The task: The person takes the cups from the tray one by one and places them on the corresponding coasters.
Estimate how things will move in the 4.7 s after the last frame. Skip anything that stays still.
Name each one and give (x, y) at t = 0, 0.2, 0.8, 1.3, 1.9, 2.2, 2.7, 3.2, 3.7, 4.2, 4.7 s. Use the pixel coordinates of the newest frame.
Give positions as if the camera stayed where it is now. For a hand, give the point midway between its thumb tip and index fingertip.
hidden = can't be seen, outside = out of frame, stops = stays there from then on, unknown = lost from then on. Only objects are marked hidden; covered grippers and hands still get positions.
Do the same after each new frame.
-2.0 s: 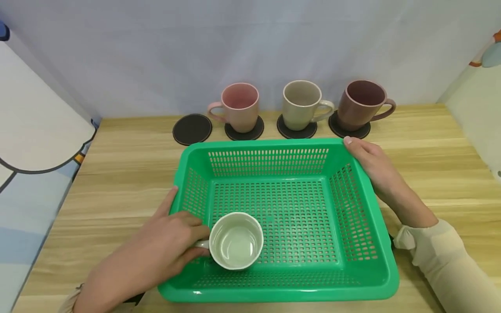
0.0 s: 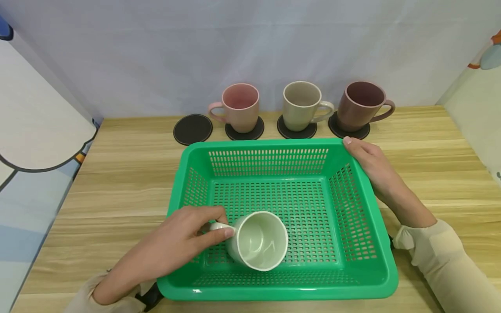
light green mug: (259, 241) (258, 242) (246, 214) (216, 173) (186, 130) (178, 116) (170, 102) (173, 104) (175, 107) (181, 110) (184, 112)
left hand: (226, 232) (226, 231) (207, 208) (181, 174) (152, 139) (143, 128) (141, 114) (150, 113) (155, 115) (157, 115) (160, 116)

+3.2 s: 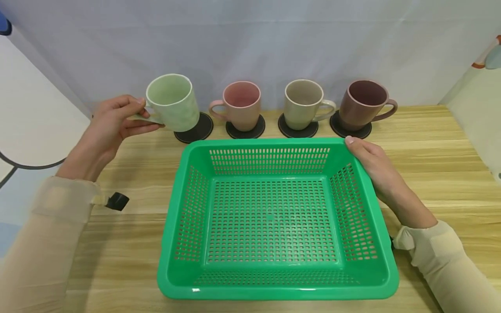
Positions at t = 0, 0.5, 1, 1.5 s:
light green mug: (173, 102) (175, 105) (181, 108) (184, 109)
left hand: (150, 110) (155, 113) (157, 112) (160, 114)

